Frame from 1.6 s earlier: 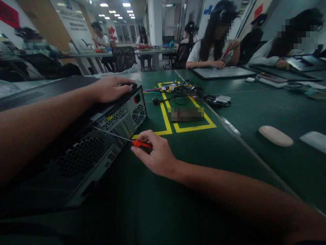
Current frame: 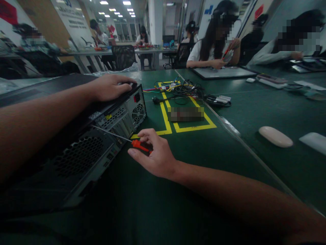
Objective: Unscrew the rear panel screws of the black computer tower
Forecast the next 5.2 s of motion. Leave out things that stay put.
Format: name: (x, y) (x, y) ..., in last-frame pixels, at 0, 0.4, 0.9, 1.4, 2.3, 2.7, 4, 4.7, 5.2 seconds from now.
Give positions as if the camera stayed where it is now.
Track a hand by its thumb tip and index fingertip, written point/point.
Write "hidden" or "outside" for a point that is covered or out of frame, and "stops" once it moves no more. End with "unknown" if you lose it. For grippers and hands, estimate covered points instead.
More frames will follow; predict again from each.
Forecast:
right hand: (126, 154)/(132, 140) (129, 150)/(133, 145) stops

